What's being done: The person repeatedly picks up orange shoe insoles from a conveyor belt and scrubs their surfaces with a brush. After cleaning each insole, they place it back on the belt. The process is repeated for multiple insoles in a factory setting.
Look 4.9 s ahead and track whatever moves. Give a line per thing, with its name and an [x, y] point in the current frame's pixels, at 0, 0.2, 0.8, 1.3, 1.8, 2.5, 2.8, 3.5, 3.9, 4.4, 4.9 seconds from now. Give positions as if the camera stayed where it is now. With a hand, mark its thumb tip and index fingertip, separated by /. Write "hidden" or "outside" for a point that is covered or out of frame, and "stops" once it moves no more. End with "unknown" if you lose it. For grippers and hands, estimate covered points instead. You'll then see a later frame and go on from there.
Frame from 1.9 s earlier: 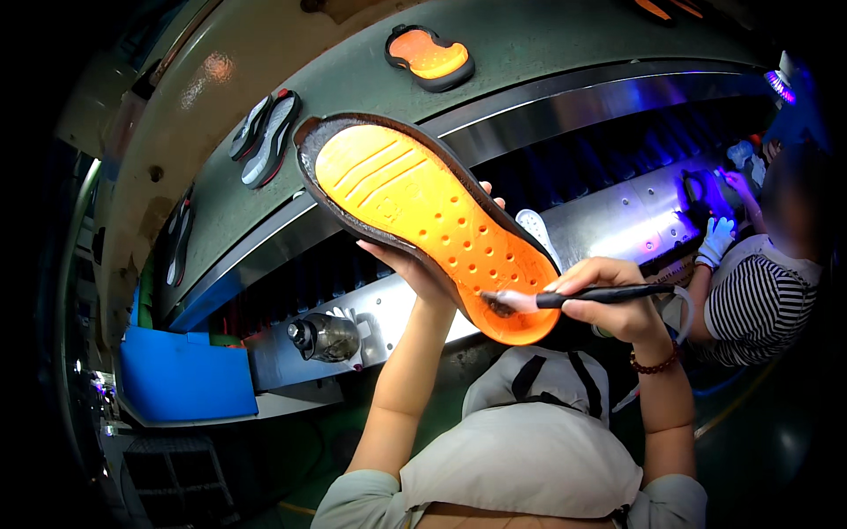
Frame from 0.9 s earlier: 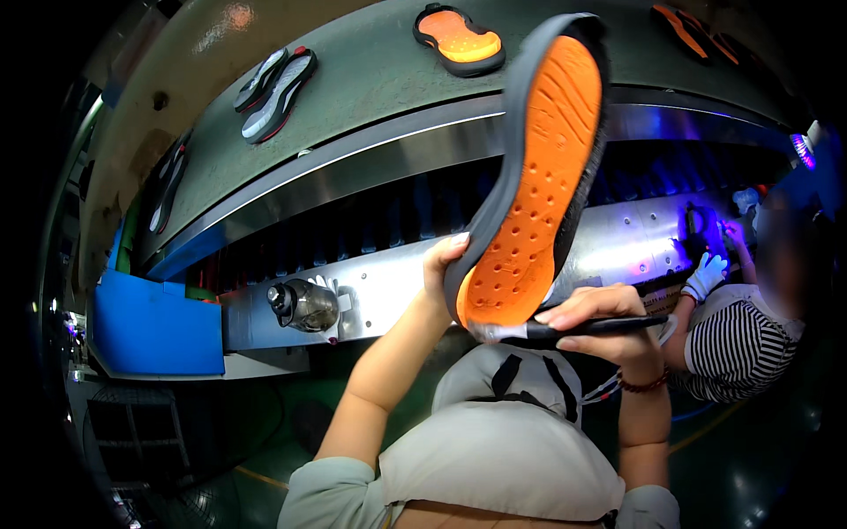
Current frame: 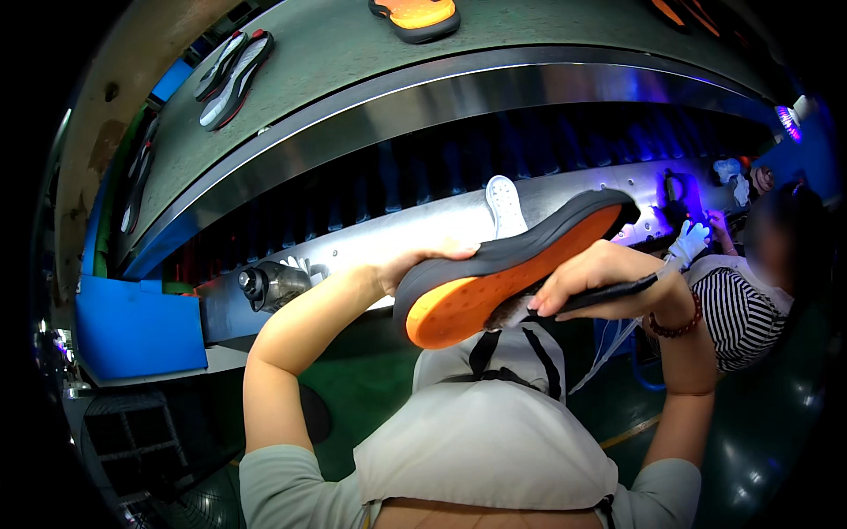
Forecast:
black-handled brush with hose: [572, 300] [588, 279] [611, 279] [615, 267] [596, 198] [505, 262] [558, 246] [574, 279] [593, 267] [604, 243] [606, 246]
orange insole with black rim: [513, 271] [505, 262] hidden hidden hidden [456, 237] [416, 245] [438, 252] [484, 109] outside hidden
left hand: [470, 245]/[486, 256] [449, 240]/[468, 247] unknown
right hand: [565, 323]/[553, 312] [580, 302]/[571, 289] [604, 297]/[593, 285] [604, 283]/[595, 269] [588, 197]/[586, 188] [490, 263]/[490, 250] [548, 243]/[549, 234] [572, 275]/[574, 271] [589, 257]/[590, 253] [601, 237]/[599, 235] [605, 240]/[605, 239]

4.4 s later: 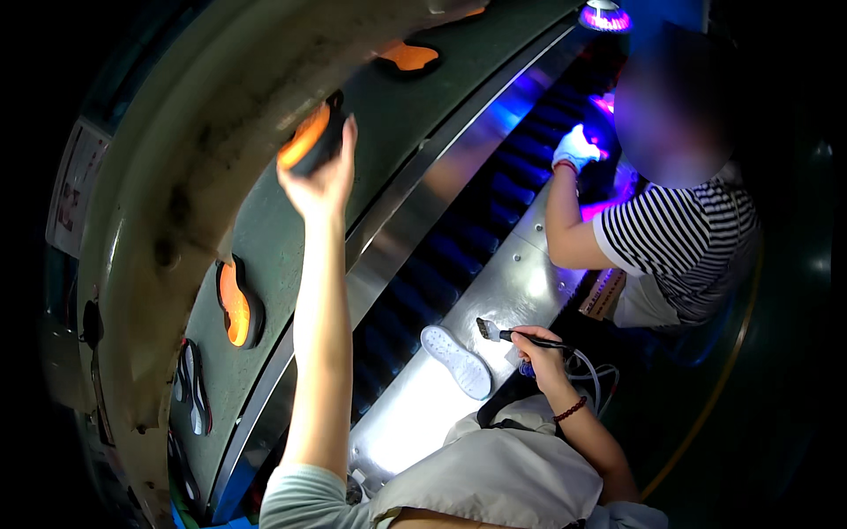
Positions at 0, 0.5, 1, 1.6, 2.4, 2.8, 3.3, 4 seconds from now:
black-handled brush with hose: [521, 337] [532, 329] [524, 332] [474, 357] [411, 410] [345, 412] [415, 472] [375, 454]
orange insole with black rim: [311, 136] hidden hidden hidden hidden [265, 206] stops
orange insole with black rim: [408, 57] [408, 57] [393, 89] [293, 352] [341, 445] [354, 457] [342, 455] [342, 450]
left hand: [285, 150]/[315, 115] [320, 101]/[332, 99] [406, 123]/[390, 125] [276, 414]/[278, 394] [315, 437]/[344, 405] [326, 449]/[351, 412] [319, 457]/[329, 421] [308, 461]/[323, 410]
right hand: [514, 337]/[514, 332] [526, 326]/[527, 323] [518, 331]/[518, 328] [469, 362]/[467, 355] [413, 412]/[401, 400] [340, 418]/[336, 410] [412, 477]/[406, 476] [373, 465]/[365, 459]

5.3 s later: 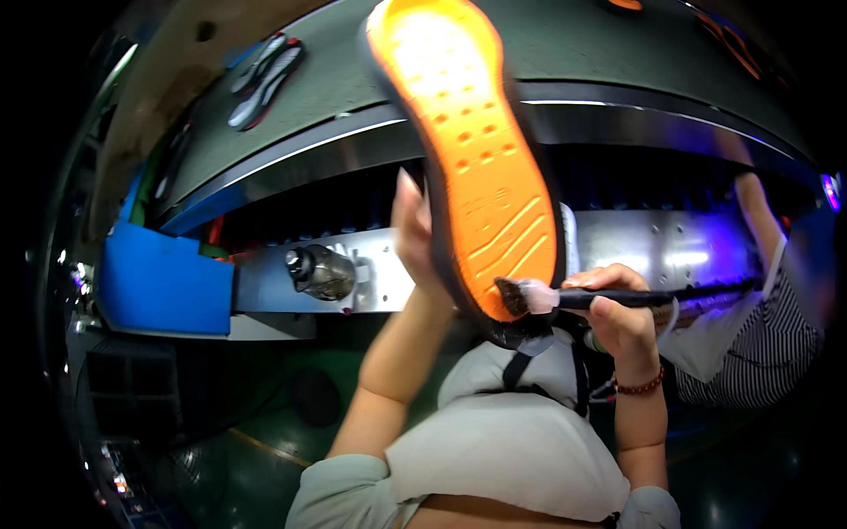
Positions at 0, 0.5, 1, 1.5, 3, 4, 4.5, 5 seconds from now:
black-handled brush with hose: [596, 299] [565, 324] [568, 320] [566, 312] [635, 313] [602, 247] [591, 286] [609, 287]
orange insole with black rim: [470, 161] [490, 149] [527, 151] [560, 162] [493, 220] [534, 256] [531, 242] [492, 200]
left hand: [384, 185]/[456, 149] [417, 229]/[469, 190] [425, 222]/[462, 203] [446, 205]/[496, 187] [429, 208]/[484, 194] [467, 225]/[536, 214] [459, 218]/[519, 199] [412, 200]/[482, 150]
right hand: [592, 305]/[588, 286] [549, 332]/[553, 314] [555, 331]/[553, 314] [552, 326]/[547, 311] [625, 332]/[629, 308] [593, 254]/[592, 241] [575, 295]/[568, 278] [597, 300]/[597, 285]

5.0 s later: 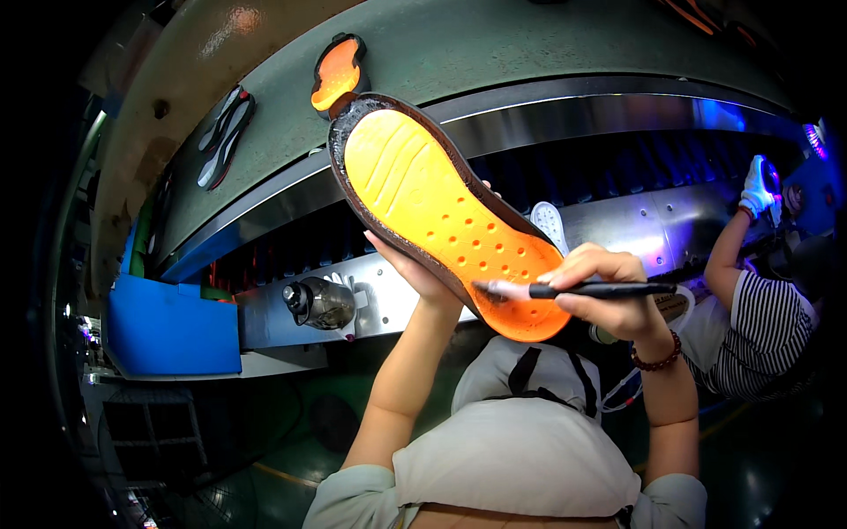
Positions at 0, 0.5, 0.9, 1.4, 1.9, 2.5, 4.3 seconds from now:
black-handled brush with hose: [572, 290] [597, 320] [569, 314] [594, 314] [613, 338] [620, 327] [553, 302]
orange insole with black rim: [445, 218] [443, 207] [514, 176] [552, 248] [545, 301] [528, 301] [514, 258]
left hand: [366, 232]/[429, 170] [351, 222]/[418, 162] [436, 237]/[481, 208] [486, 245]/[526, 243] [515, 272]/[527, 287] [450, 278]/[475, 288] [463, 257]/[499, 257]
right hand: [561, 304]/[558, 289] [593, 337]/[587, 320] [564, 331]/[561, 310] [589, 337]/[581, 317] [609, 353]/[598, 345] [616, 343]/[606, 334] [548, 306]/[541, 293]

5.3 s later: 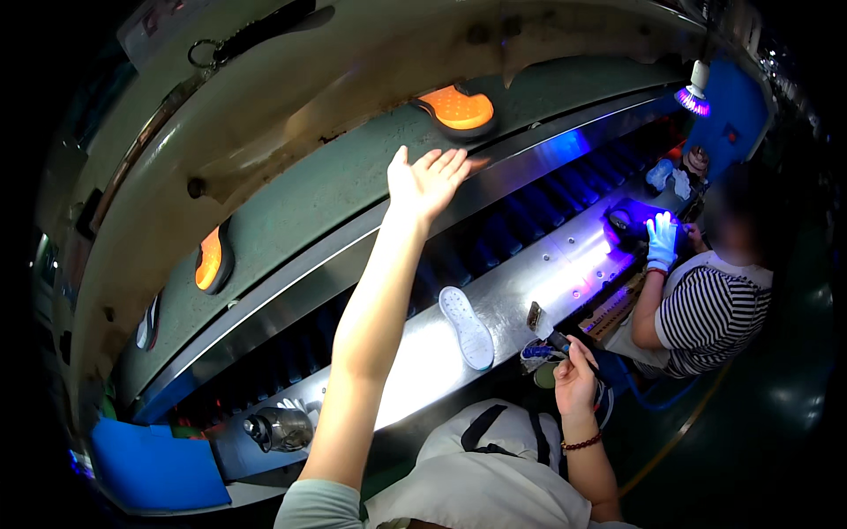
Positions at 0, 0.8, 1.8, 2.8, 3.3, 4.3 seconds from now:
black-handled brush with hose: [561, 343] [508, 371] [553, 317] [538, 359] [538, 382] [425, 355]
orange insole with black rim: [534, 39] [534, 39] [534, 39] [551, 165] [498, 377] [414, 418]
left hand: [405, 145]/[441, 148] [484, 189]/[489, 173] [539, 73]/[526, 46] [511, 214]/[495, 197] [427, 431]/[449, 401] [339, 398]/[400, 368]
right hand: [575, 346]/[570, 337] [517, 371]/[512, 364] [549, 318]/[548, 310] [540, 358]/[534, 352] [524, 381]/[524, 374] [417, 360]/[410, 349]

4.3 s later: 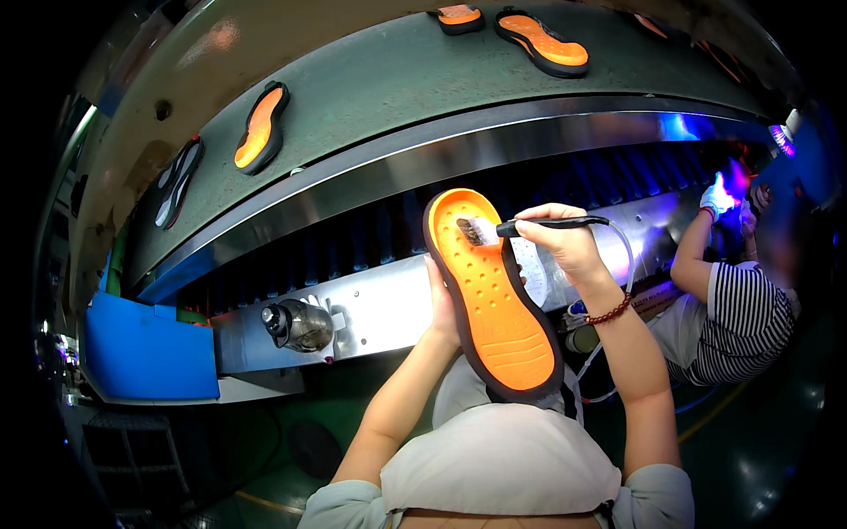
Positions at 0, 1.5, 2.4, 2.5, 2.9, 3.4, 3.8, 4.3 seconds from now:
black-handled brush with hose: [529, 226] [563, 273] [596, 291] [586, 286] [557, 294] [563, 287] [563, 317] [592, 302]
orange insole with black rim: [492, 294] [464, 243] [452, 210] [464, 200] [491, 182] [495, 166] [506, 169] [555, 266]
left hand: [423, 255]/[495, 241] [375, 227]/[435, 189] [362, 178]/[420, 146] [376, 171]/[450, 147] [423, 233]/[477, 196] [412, 218]/[460, 187] [427, 208]/[466, 188] [510, 230]/[541, 239]
right hand: [522, 228]/[517, 218] [555, 287]/[547, 272] [598, 307]/[590, 292] [597, 294]/[587, 279] [555, 308]/[558, 291] [567, 301]/[564, 281] [558, 335]/[550, 319] [586, 324]/[574, 315]

